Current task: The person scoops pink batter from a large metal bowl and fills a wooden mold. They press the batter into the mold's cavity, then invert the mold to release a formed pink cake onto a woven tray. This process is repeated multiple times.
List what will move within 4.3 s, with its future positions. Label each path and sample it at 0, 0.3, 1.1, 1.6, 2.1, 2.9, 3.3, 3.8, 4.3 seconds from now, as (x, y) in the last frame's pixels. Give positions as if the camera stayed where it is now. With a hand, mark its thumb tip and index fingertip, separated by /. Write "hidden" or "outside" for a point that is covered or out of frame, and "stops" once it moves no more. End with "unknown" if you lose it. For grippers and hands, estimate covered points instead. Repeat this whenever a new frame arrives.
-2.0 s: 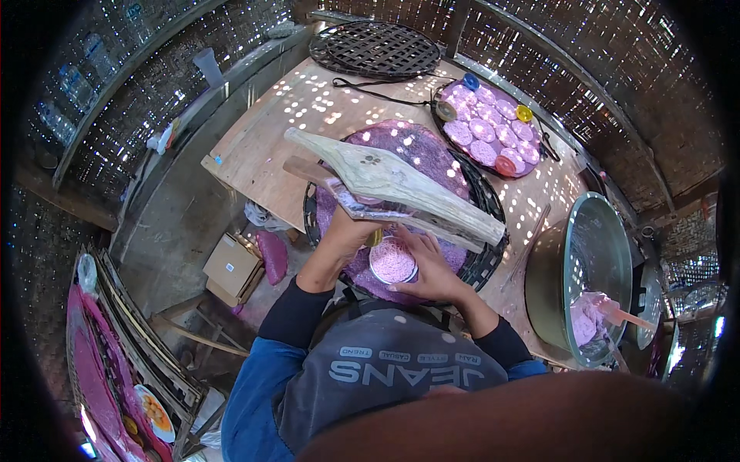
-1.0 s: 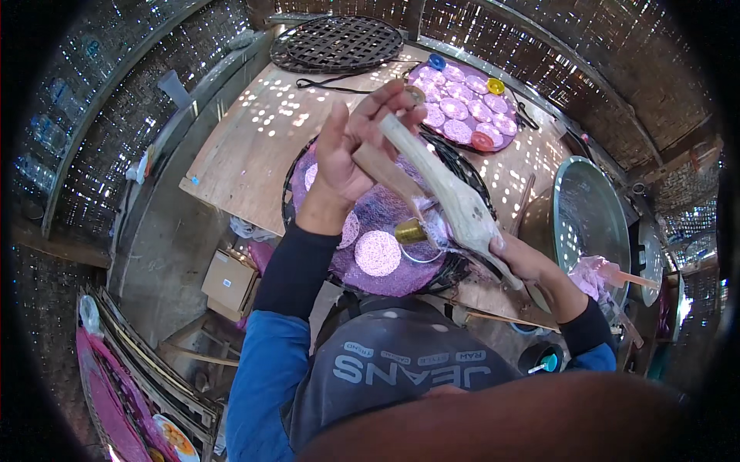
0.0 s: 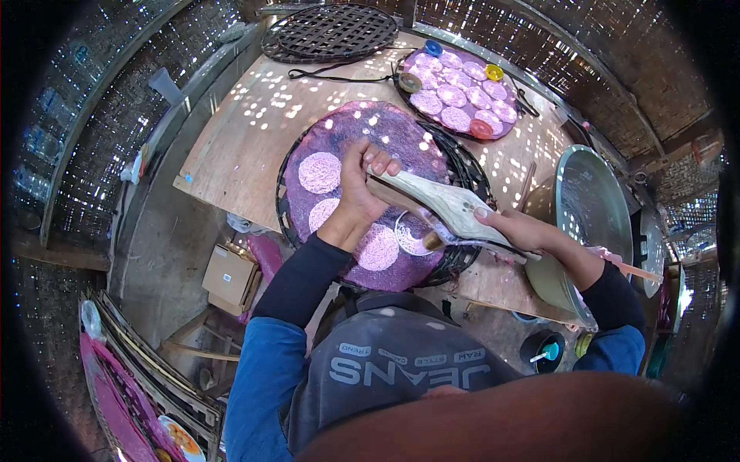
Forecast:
wooden press plunger with white piston: (454, 208) (448, 200) (430, 181) (482, 225) (597, 286) (553, 245) (545, 200) (397, 165) hidden
wooden press mold with brass barrel: (430, 222) (420, 213) (392, 202) (430, 230) (381, 238) (394, 254) (409, 243) (301, 150) hidden
left hand: (365, 136)/(364, 162) (354, 127)/(352, 154) (447, 215)/(448, 181) (435, 218)/(442, 196) (400, 255)/(399, 235) (418, 270)/(421, 239) (437, 257)/(438, 209) (319, 154)/(318, 136) unknown
right hand: (477, 213)/(492, 249) (467, 210)/(490, 236) (464, 202)/(475, 206) (500, 141)/(511, 118) (665, 260)/(683, 242) (625, 236)/(632, 239) (612, 212)/(615, 217) (444, 226)/(443, 226) (496, 198)/(499, 172)

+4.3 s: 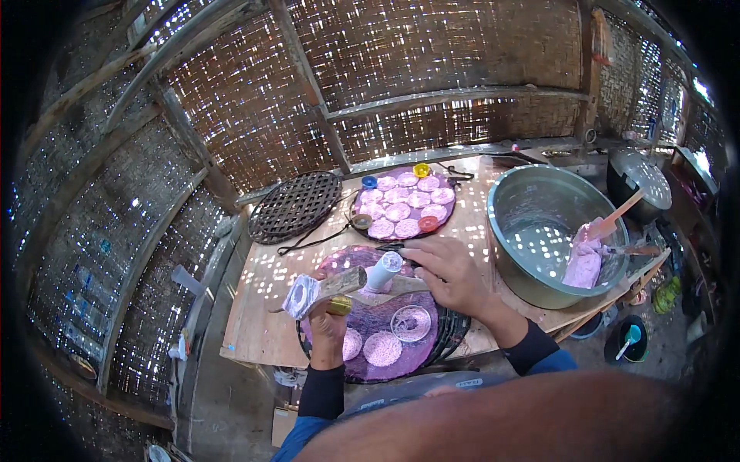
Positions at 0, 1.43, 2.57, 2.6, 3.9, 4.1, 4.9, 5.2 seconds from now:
right hand: (423, 270)/(409, 254) (426, 283)/(427, 275) (449, 267)/(442, 252) (443, 270)/(433, 251) (419, 287)/(401, 265) (415, 291)/(393, 271) stops

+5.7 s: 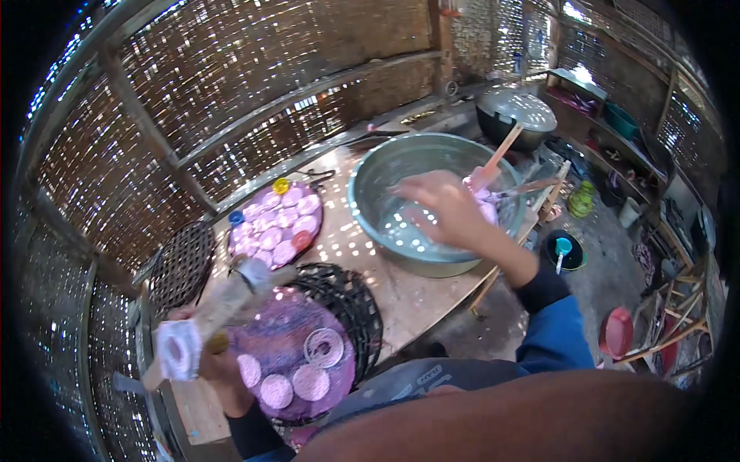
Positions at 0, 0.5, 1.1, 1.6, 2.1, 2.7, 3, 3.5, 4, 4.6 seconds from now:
wooden press plunger with white piston: (257, 289) (346, 178) (421, 165) (416, 167) (415, 168) (415, 167) (417, 169) (418, 170) (381, 182) (425, 171)
wooden press mold with brass barrel: (185, 344) (283, 202) (402, 193) (409, 194) (409, 194) (398, 194) (396, 195) (397, 195) (412, 194) (441, 189)
wooden-handled batter knife: (523, 188) (516, 188) (520, 202) (499, 165) (509, 186) (503, 240) (509, 213) (499, 205) (510, 194) (539, 191)
left hand: (199, 340)/(191, 330) (309, 205)/(309, 187) (430, 192)/(413, 168) (431, 193)/(415, 170) (430, 194)/(411, 173) (424, 194)/(406, 171) (419, 194)/(404, 176) (418, 192)/(405, 178) (424, 195)/(413, 184) (450, 196)/(444, 179)
right hand: (412, 216)/(398, 190) (522, 188)/(523, 189) (541, 197)/(535, 192) (481, 201)/(481, 202) (495, 227)/(497, 227) (496, 244)/(497, 246) (497, 228)/(495, 230) (476, 238)/(475, 239) (537, 185)/(531, 181) (491, 203)/(475, 189)

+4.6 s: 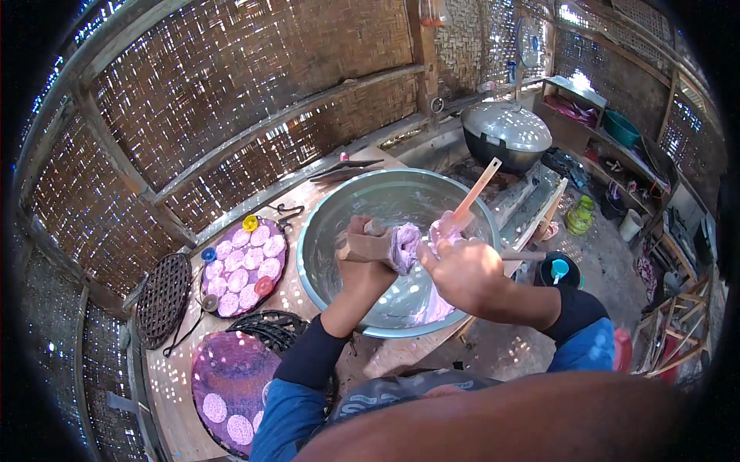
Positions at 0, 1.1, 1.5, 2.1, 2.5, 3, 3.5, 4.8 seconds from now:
wooden press plunger with white piston: (372, 226) (365, 196) (387, 206) (318, 288) (319, 388) (241, 399) (246, 377) (254, 382)
wooden press mold with brass barrel: (391, 247) (347, 231) (367, 233) (201, 259) (186, 332) (230, 413) (247, 394) (251, 400)
wooden-handled batter knife: (503, 256) (449, 257) (430, 273) (493, 255) (474, 267) stops
left hand: (401, 254)/(394, 235) (375, 233)/(363, 214) (378, 236)/(366, 217) (216, 261)/(222, 229) (194, 335)/(194, 294) (256, 421)/(236, 405) (271, 403)/(255, 380) (181, 370)/(193, 378)
right hand: (444, 267)/(427, 250) (469, 282)/(460, 273) (442, 288)/(439, 275) (425, 254)/(428, 233) (329, 329)/(272, 372) (247, 437)/(230, 348) (258, 391)/(257, 369) (269, 367)/(311, 387)

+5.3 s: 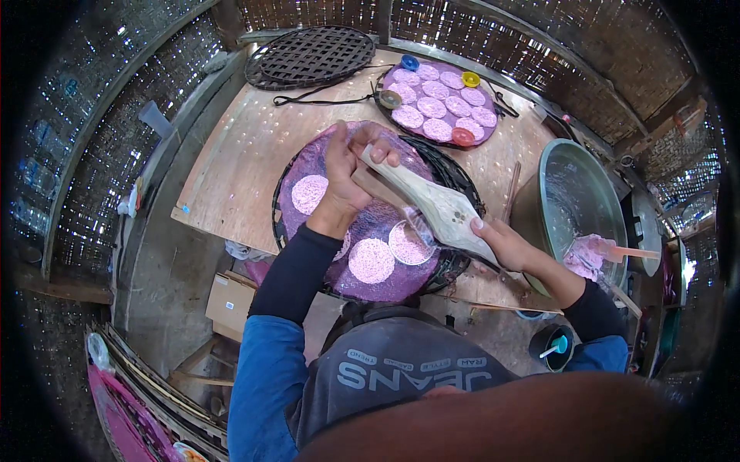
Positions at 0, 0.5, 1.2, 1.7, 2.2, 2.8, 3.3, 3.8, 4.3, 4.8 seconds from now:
wooden press plunger with white piston: (447, 213) (444, 204) (360, 164) (323, 164) (407, 171) (389, 185) (393, 189) (398, 179) (387, 190) (414, 169)
wooden press mold with brass barrel: (416, 222) (403, 208) (345, 203) (312, 206) (368, 189) (363, 203) (369, 209) (373, 196) (367, 207) (381, 182)
round ring mold: (412, 243) (412, 243) (412, 241) (376, 216) stops
left hand: (336, 124)/(372, 131) (437, 235)/(443, 198) (377, 208)/(371, 183) (343, 204)/(337, 183) (372, 209)/(379, 161) (281, 136)/(301, 148) (294, 149)/(306, 161) (303, 138)/(311, 154) (294, 151)/(302, 166) (408, 209)/(410, 162)
right hand: (472, 221)/(474, 255) (495, 205)/(466, 243) (419, 269)/(420, 214) (383, 238)/(378, 207) (443, 205)/(429, 224) (412, 178)/(416, 221) (414, 186)/(429, 228) (419, 179)/(449, 210) (407, 188)/(443, 218) (448, 179)/(460, 216)

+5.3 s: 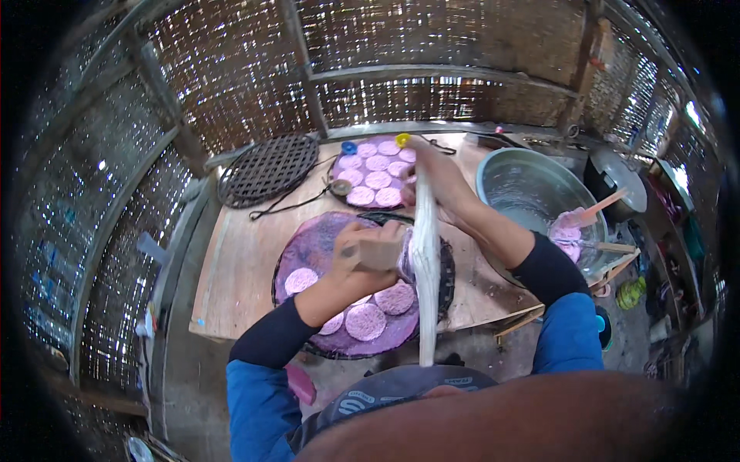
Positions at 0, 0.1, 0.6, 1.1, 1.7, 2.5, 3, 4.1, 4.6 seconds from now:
wooden press plunger with white piston: (425, 254) (444, 250) (616, 188) (560, 158) (543, 173) (538, 171) (533, 169) (540, 162) (549, 158)
wooden press mold with brass barrel: (391, 254) (405, 271) (495, 216) (523, 173) (527, 196) (533, 198) (536, 198) (562, 190) (563, 193)
wooden-handled batter knife: (601, 246) (601, 246) (601, 246) (584, 245) (605, 244) (600, 268) (609, 246) (616, 221) (634, 224)
left hand: (400, 259)/(401, 243) (405, 263)/(410, 248) (510, 245)/(513, 226) (547, 172)/(536, 151) (543, 198)/(542, 178) (551, 209)/(549, 185) (547, 204)/(542, 185) (566, 205)/(564, 187) (564, 199)/(562, 182)
right hand: (409, 151)/(411, 148) (433, 178)/(435, 157) (667, 162)/(667, 163) (588, 252)/(586, 241) (622, 254)/(616, 247) (593, 280)/(585, 280) (625, 253)/(617, 248) (607, 235)/(607, 222) (599, 218)/(599, 209)

